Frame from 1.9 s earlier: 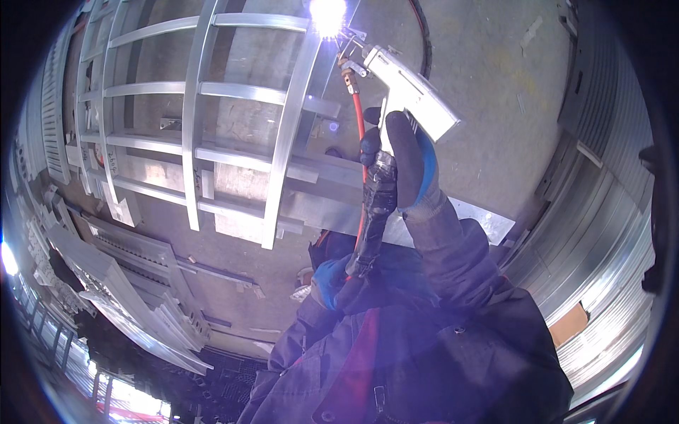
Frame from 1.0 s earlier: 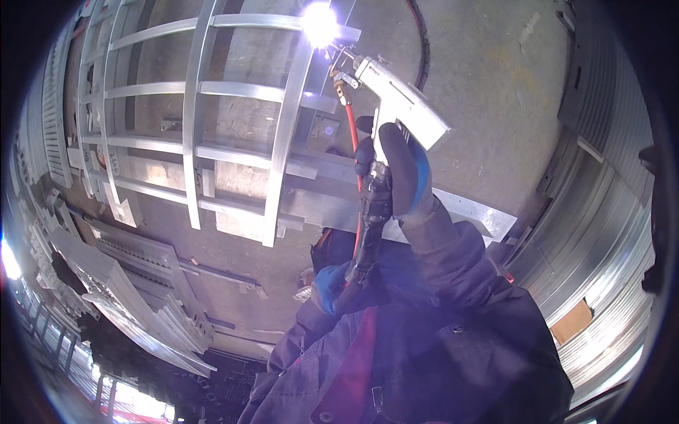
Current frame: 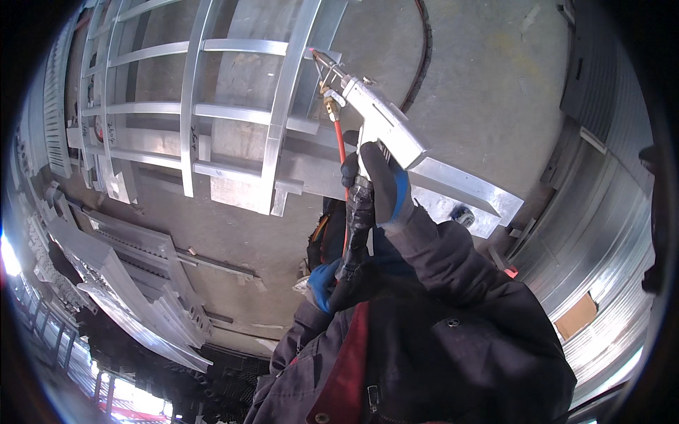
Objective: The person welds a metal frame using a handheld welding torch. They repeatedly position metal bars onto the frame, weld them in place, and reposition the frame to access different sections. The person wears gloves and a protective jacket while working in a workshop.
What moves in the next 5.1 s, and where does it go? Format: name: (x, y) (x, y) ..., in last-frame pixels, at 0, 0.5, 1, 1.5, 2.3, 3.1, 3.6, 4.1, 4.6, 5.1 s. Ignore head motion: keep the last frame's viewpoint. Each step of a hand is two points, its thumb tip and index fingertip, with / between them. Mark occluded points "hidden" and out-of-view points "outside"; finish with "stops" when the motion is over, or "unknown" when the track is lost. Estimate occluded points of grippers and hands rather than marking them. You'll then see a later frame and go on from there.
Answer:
silver handheld welding torch with hose: (380, 121) (378, 118) (372, 120) (371, 124) (376, 177) (357, 183) (355, 182) (352, 182) (351, 187) (352, 199)
left hand: (350, 286)/(345, 258) (345, 281)/(340, 255) (342, 278)/(340, 255) (341, 279)/(339, 256) (318, 305)/(317, 276) (335, 308)/(332, 284) (332, 308)/(330, 281) (325, 303)/(325, 282) (326, 306)/(325, 282) (329, 313)/(328, 291)
right hand: (364, 144)/(350, 137) (358, 142)/(344, 136) (347, 147)/(340, 141) (346, 151)/(338, 147) (350, 207)/(339, 200) (331, 216)/(323, 203) (329, 212)/(320, 205) (322, 217)/(318, 207) (321, 224)/(316, 212) (321, 238)/(316, 236)

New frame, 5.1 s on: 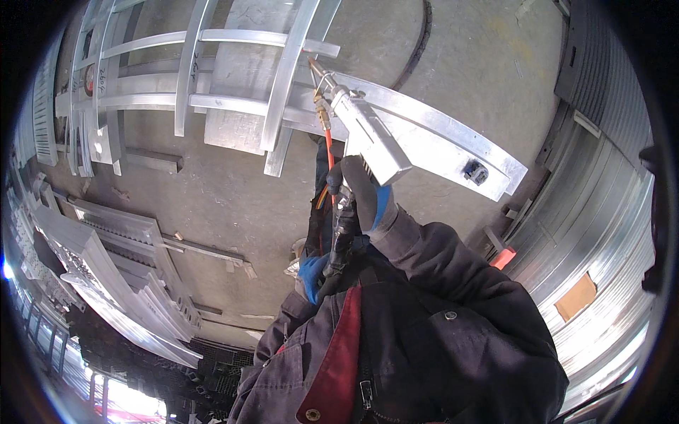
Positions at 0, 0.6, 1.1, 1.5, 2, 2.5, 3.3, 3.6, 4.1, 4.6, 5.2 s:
silver handheld welding torch with hose: (368, 136) (366, 168) (350, 172) (348, 173) (349, 172) (346, 178) (348, 196) (363, 207) (471, 202) (472, 270) (480, 295)
left hand: (337, 280)/(334, 254) (340, 294)/(335, 269) (329, 295)/(326, 271) (328, 296)/(325, 269) (324, 294)/(321, 269) (321, 295)/(317, 269) (320, 302)/(321, 278) (324, 299)/(326, 275) (340, 286)/(342, 260) (319, 289)/(325, 271) (328, 296)/(330, 279)
right hand: (341, 163)/(332, 168) (348, 197)/(337, 190) (324, 212)/(319, 196) (322, 215)/(317, 205) (353, 192)/(320, 195) (315, 214)/(313, 202) (328, 232)/(324, 218) (352, 237)/(344, 220) (452, 220)/(438, 197) (451, 274)/(444, 260) (467, 290)/(463, 277)

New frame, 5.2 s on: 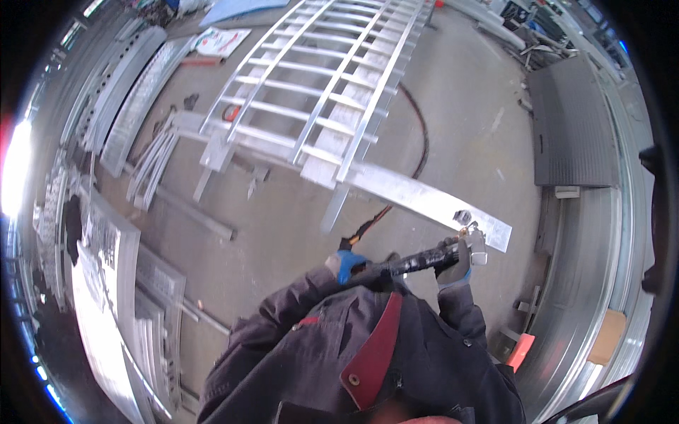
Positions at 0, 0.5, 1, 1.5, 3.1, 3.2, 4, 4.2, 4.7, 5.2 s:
silver handheld welding torch with hose: (475, 245) (498, 255) (505, 231) (496, 214) (459, 151) (457, 150) (443, 137) (451, 146) (492, 198) (524, 262)
left hand: (362, 277)/(365, 266) (400, 284)/(402, 273) (411, 285)/(419, 269) (302, 167)/(293, 158) (308, 158)/(301, 151) (308, 158)/(301, 151) (309, 158)/(302, 151) (308, 160)/(301, 153) (303, 163)/(294, 153) (360, 248)/(355, 240)
right hand: (463, 241)/(458, 237) (486, 249)/(481, 247) (496, 232)/(488, 234) (483, 218)/(472, 214) (448, 159)/(441, 162) (447, 158)/(440, 161) (433, 147)/(426, 150) (439, 153)/(432, 159) (474, 199)/(468, 197) (512, 253)/(505, 250)

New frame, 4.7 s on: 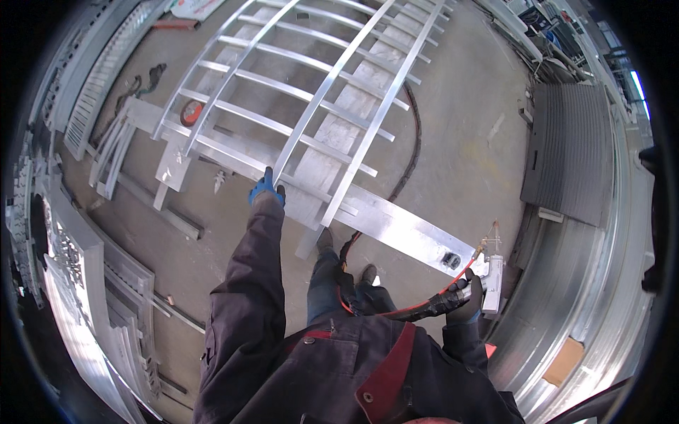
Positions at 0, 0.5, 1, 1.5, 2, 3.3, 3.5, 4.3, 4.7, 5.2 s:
silver handheld welding torch with hose: (492, 281) (502, 325) (505, 343) (503, 374) (530, 374) (595, 266) (606, 238) (643, 164) (594, 126) (557, 63)
left hand: (279, 186)/(269, 172) (343, 301)/(338, 289) (409, 342)/(412, 332) (397, 343)/(403, 328) (469, 353)/(469, 343) (553, 283)/(554, 272) (557, 263)/(558, 256) (564, 186)/(557, 178) (567, 158)/(561, 149) (565, 110)/(556, 103)
right hand: (474, 278)/(467, 271) (493, 317)/(487, 312) (496, 334)/(491, 333) (495, 370)/(494, 360) (517, 372)/(514, 369) (589, 274)/(590, 267) (601, 243)/(598, 236) (633, 167)/(633, 164) (599, 140)/(589, 133) (570, 76)/(550, 75)

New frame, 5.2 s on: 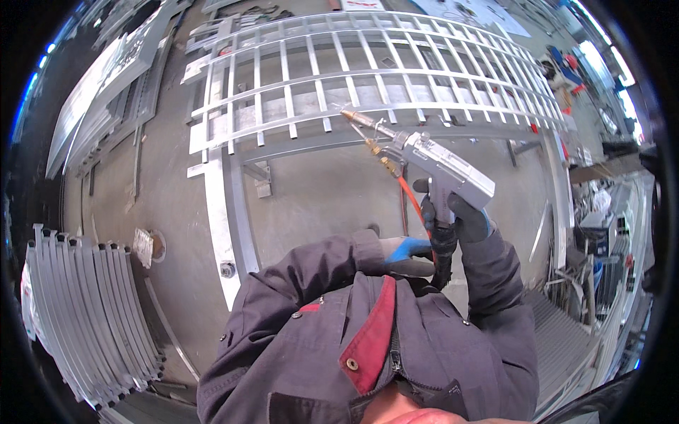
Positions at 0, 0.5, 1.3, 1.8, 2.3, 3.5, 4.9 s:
silver handheld welding torch with hose: (446, 172) (359, 82) (346, 13) outside (235, 7) (216, 72) (216, 72)
left hand: (432, 272)/(441, 261) (419, 145)/(426, 140) (264, 127)/(263, 129) (231, 129)/(219, 133) (215, 132)/(202, 138) (219, 130)/(204, 135) (219, 128)/(204, 134)
right hand: (450, 201)/(420, 186) (368, 83)/(363, 96) (352, 13)/(350, 27) outside (238, 3)/(245, 12) (215, 69)/(225, 77) (216, 70)/(225, 77)

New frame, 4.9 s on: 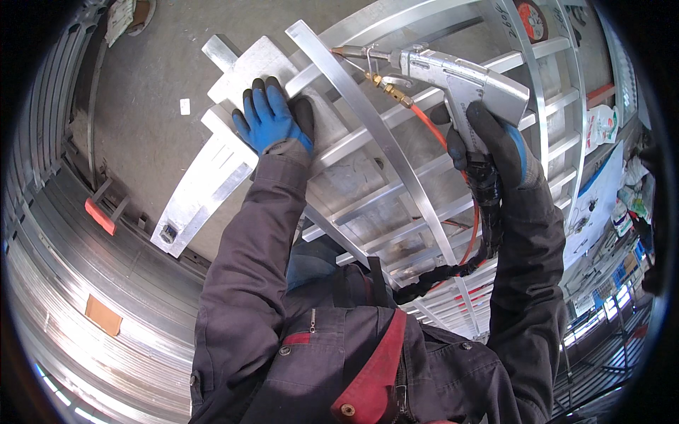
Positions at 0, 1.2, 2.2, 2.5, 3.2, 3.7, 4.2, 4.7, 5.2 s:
silver handheld welding torch with hose: (463, 83) (461, 84) (467, 92) (482, 102) (511, 180) (498, 218) stops
left hand: (305, 102)/(272, 79) (301, 103)/(271, 80) (303, 100)/(269, 77) (301, 101)/(269, 78) (298, 96)/(265, 74) (289, 92)/(257, 73) stops
right hand: (467, 104)/(442, 117) (464, 107)/(444, 124) (471, 112)/(453, 130) (491, 130)/(464, 137) (510, 210)/(495, 200) (494, 242)/(488, 240) (489, 239)/(480, 229) (487, 237)/(481, 233) (487, 240)/(483, 240)

